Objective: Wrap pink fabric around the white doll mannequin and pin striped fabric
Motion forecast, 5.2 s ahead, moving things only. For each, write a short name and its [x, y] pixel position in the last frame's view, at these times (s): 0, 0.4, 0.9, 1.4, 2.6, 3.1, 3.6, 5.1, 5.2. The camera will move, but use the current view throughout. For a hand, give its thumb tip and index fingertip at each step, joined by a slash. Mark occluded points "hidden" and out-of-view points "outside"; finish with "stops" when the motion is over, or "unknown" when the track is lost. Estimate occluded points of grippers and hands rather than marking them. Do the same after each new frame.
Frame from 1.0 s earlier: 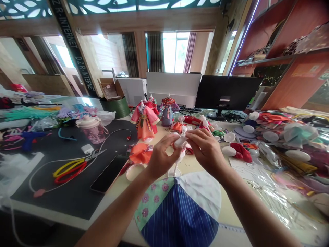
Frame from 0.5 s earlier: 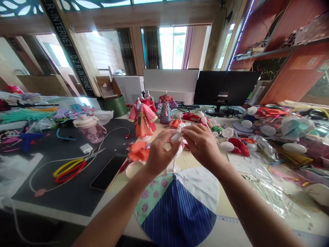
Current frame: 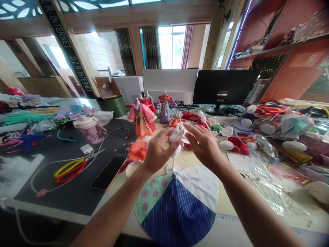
white tape roll: [134, 170] [134, 170] [138, 168] [140, 173] [160, 179] [154, 172] [156, 144] [132, 171] [132, 171]
left hand: [179, 140]/[175, 129] [138, 143]/[139, 144] [140, 173]/[137, 178] [137, 177]/[137, 182] [159, 192]/[160, 194] [154, 184]/[155, 185] [158, 149]/[157, 149] [173, 171]/[175, 172] [177, 170]/[179, 172]
right hand: [188, 134]/[182, 125] [204, 162]/[201, 163] [203, 180]/[200, 180] [199, 187]/[195, 187] [170, 188]/[168, 191] [183, 176]/[181, 179] [193, 150]/[193, 152] [187, 171]/[185, 175] [187, 173]/[186, 176]

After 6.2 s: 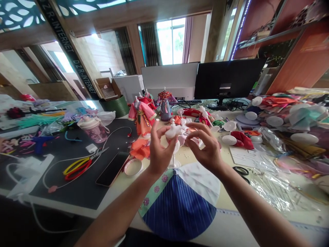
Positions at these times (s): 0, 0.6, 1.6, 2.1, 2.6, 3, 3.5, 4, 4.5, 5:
left hand: [179, 137]/[160, 120] [176, 136]/[160, 119] [179, 137]/[161, 118] [179, 138]/[161, 119] [179, 139]/[162, 120] [179, 138]/[161, 119] [179, 138]/[159, 118] [159, 142]/[152, 126] [172, 174]/[175, 160] [175, 176]/[180, 161]
right hand: [189, 139]/[188, 141] [181, 136]/[180, 138] [181, 136]/[178, 137] [182, 135]/[180, 138] [179, 134]/[178, 130] [178, 134]/[177, 130] [180, 133]/[177, 127] [188, 138]/[184, 132] [178, 162]/[176, 160] [180, 162]/[182, 164]

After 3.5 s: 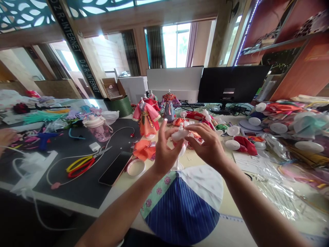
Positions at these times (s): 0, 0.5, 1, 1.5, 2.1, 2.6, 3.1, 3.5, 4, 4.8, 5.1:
white doll mannequin with pink wrap: [179, 144] [178, 145] [178, 145] [178, 145] [178, 145] [178, 146] [178, 145] [178, 145] [179, 145] [175, 138] [177, 139]
left hand: [185, 140]/[167, 120] [166, 143]/[160, 128] [177, 176]/[182, 162] [181, 178]/[187, 164] [174, 151]/[166, 133] [179, 145]/[168, 123] [180, 143]/[170, 123] [179, 140]/[167, 121] [178, 140]/[165, 120] [177, 133]/[165, 118] [171, 133]/[162, 121]
right hand: [187, 136]/[184, 130] [196, 141]/[192, 135] [185, 165]/[184, 162] [187, 165]/[188, 167] [191, 142]/[188, 145] [184, 140]/[180, 143] [183, 139]/[179, 140] [182, 138]/[179, 139] [186, 134]/[185, 129] [172, 155]/[173, 149] [172, 150]/[172, 146]

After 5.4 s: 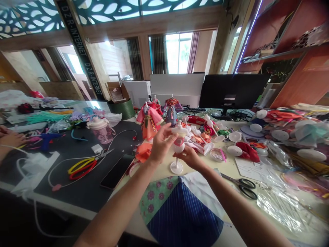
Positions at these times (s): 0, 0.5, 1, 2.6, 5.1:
right hand: [175, 155]/[175, 153] [182, 150]/[178, 140] [180, 141]/[180, 137] outside outside

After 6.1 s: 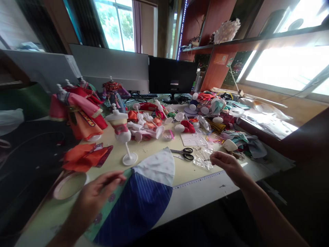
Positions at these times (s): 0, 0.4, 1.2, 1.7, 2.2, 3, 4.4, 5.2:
small metallic trim piece: [208, 161] [162, 177] [153, 176] [149, 178] [137, 167] [140, 165] [111, 116] [26, 98]
left hand: [122, 177]/[120, 175] [157, 182]/[158, 177] [151, 179]/[153, 181] [150, 178]/[151, 181] [132, 168]/[140, 168] [141, 170]/[141, 167] [102, 121]/[102, 115] [17, 109]/[20, 104]
right hand: [210, 157]/[210, 161] [165, 173]/[170, 177] [155, 174]/[154, 175] [151, 171]/[150, 177] [168, 188]/[173, 194] [142, 163]/[139, 167] [121, 115]/[120, 118] [125, 114]/[123, 116]

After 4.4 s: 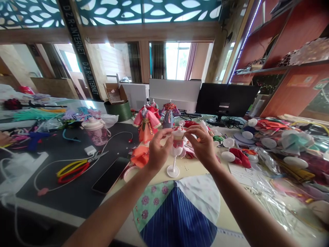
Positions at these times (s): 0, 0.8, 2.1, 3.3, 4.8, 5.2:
small metallic trim piece: [179, 133] [143, 116] [180, 129] [184, 145] [153, 152] hidden
left hand: [173, 135]/[172, 130] [139, 121]/[139, 118] [179, 133]/[178, 127] [185, 148]/[185, 150] [161, 160]/[162, 160] [180, 171]/[181, 167]
right hand: [186, 133]/[185, 135] [189, 133]/[189, 135] [185, 130]/[183, 132] [188, 145]/[184, 148] [191, 164]/[189, 167] [198, 174]/[197, 174]

